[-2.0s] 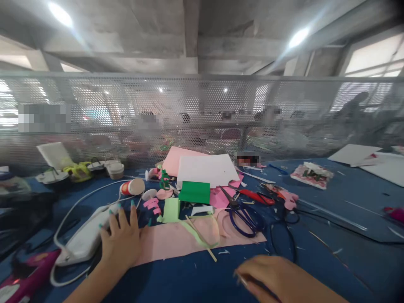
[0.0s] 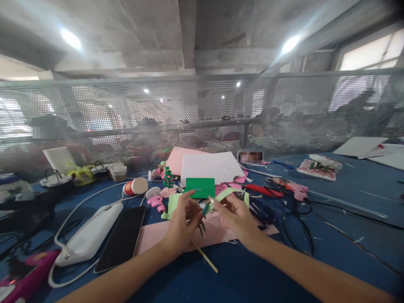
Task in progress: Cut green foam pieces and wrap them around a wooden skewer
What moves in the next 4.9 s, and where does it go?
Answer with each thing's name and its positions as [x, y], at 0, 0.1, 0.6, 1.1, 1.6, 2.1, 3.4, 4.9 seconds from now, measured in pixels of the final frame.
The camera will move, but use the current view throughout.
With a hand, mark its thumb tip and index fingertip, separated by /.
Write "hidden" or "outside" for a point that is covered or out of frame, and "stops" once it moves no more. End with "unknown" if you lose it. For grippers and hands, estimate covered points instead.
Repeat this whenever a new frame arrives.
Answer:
light green foam strip: [223, 195] [213, 216] [219, 213] [213, 208] [212, 211] [210, 210] [210, 216] [207, 214]
left hand: [202, 212]/[196, 195] [204, 217]/[203, 202] [211, 226]/[220, 214] [204, 218]/[206, 223] [207, 220]/[207, 227] [206, 214]/[203, 222] [208, 213]/[202, 218] [209, 217]/[204, 222]
right hand: [216, 201]/[216, 206] [215, 201]/[217, 209] [217, 198]/[219, 206] [221, 192]/[218, 192] [219, 195]/[217, 196] [213, 201]/[210, 197] [220, 196]/[222, 203] [223, 198]/[220, 198]

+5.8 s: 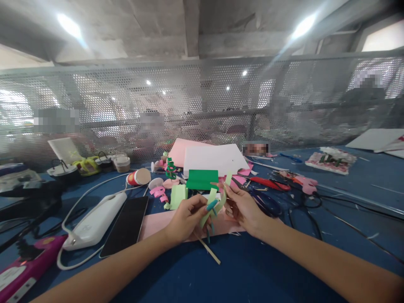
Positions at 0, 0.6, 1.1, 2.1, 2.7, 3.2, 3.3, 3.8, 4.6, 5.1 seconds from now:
light green foam strip: [216, 204] [216, 203] [213, 201] [212, 202] [209, 207] [209, 210] [209, 210] [209, 215] [209, 212] [213, 214]
left hand: [211, 206]/[206, 212] [211, 205]/[207, 211] [213, 206]/[204, 198] [214, 206]/[214, 201] [212, 207]/[214, 207] [211, 208]/[213, 210] [211, 206]/[212, 208] [214, 213]/[215, 209] [206, 197]/[203, 202] [201, 193]/[200, 196]
right hand: [223, 186]/[218, 185] [219, 193]/[215, 198] [213, 211]/[216, 220] [213, 214]/[217, 223] [209, 205]/[216, 222] [218, 193]/[209, 207] [220, 192]/[209, 205] [212, 198]/[210, 213] [218, 189]/[213, 201] [217, 191]/[209, 197]

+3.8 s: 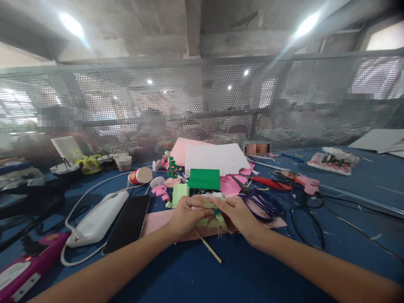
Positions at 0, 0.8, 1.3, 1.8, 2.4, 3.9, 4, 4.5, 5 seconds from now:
light green foam strip: [211, 214] [211, 210] [215, 213] [215, 216] [219, 196] [224, 221] [228, 222] [228, 225] [224, 238]
left hand: [216, 211]/[217, 208] [208, 196]/[205, 200] [203, 192]/[202, 194] [199, 189]/[199, 195] [218, 211]/[213, 185] [201, 189]/[206, 184] [200, 189]/[209, 187] [209, 195]/[211, 206] [218, 220]/[213, 226]
right hand: [214, 197]/[212, 211] [220, 188]/[215, 200] [219, 190]/[211, 196] [219, 190]/[212, 197] [221, 190]/[217, 197] [215, 200]/[214, 192] [214, 202]/[214, 194] [221, 208]/[218, 195] [211, 223]/[210, 200]

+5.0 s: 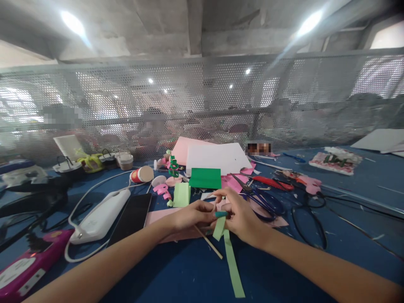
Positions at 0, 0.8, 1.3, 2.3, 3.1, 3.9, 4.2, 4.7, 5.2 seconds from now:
light green foam strip: [226, 236] [213, 198] [212, 198] [217, 197] [217, 201] [239, 216] [240, 217] [222, 208] [221, 208]
left hand: [220, 218]/[215, 224] [208, 192]/[204, 202] [207, 192]/[204, 204] [206, 193]/[205, 205] [208, 197]/[208, 210] [213, 201]/[211, 213] [216, 204]/[209, 215] [218, 208]/[215, 210] [217, 207]/[216, 194]
right hand: [213, 221]/[212, 198] [217, 197]/[225, 202] [215, 203]/[208, 203] [220, 194]/[236, 216] [217, 201]/[212, 203] [221, 196]/[224, 205] [219, 194]/[222, 206] [216, 201]/[219, 209] [216, 205]/[219, 211]

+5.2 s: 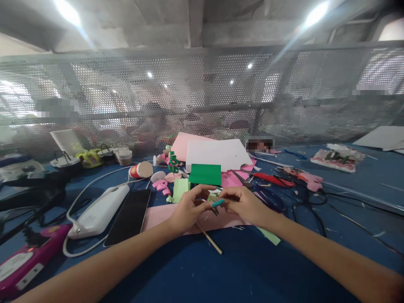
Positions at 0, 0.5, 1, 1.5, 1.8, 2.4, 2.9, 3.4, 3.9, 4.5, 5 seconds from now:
light green foam strip: [221, 205] [220, 201] [220, 200] [220, 199] [221, 199] [219, 198] [219, 200] [222, 207] [227, 215] [230, 232] [232, 232]
left hand: [217, 203]/[216, 190] [213, 197]/[215, 192] [215, 197]/[215, 193] [217, 199]/[216, 196] [214, 192]/[212, 197] [214, 191]/[212, 193] [211, 189]/[208, 192] [208, 187]/[205, 192] [207, 188]/[206, 193] [215, 200]/[211, 194] [207, 187]/[207, 197]
right hand: [216, 201]/[219, 208] [218, 193]/[223, 203] [220, 191]/[226, 204] [221, 191]/[227, 204] [219, 191]/[224, 204] [218, 193]/[223, 205] [217, 194]/[227, 211] [216, 199]/[224, 213] [214, 205]/[223, 217] [215, 224]/[212, 216] [214, 217]/[221, 213]

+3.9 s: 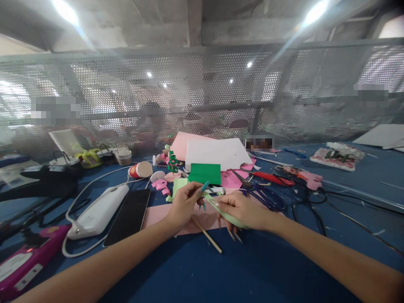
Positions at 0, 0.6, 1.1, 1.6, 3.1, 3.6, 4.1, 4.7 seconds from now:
light green foam strip: [226, 215] [229, 232] [231, 232] [221, 240] [245, 230] [244, 221] [244, 220] [246, 244]
left hand: [206, 188]/[205, 192] [214, 200]/[209, 193] [205, 186]/[206, 196] [212, 194]/[207, 202] [219, 206]/[218, 192] [213, 199]/[214, 190] [216, 200]/[213, 193] [220, 215]/[215, 195]
right hand: [213, 205]/[222, 217] [213, 224]/[211, 215] [213, 216]/[220, 213] [210, 218]/[217, 207] [214, 213]/[215, 212] [213, 212]/[222, 216] [214, 210]/[220, 215] [215, 212]/[221, 207]

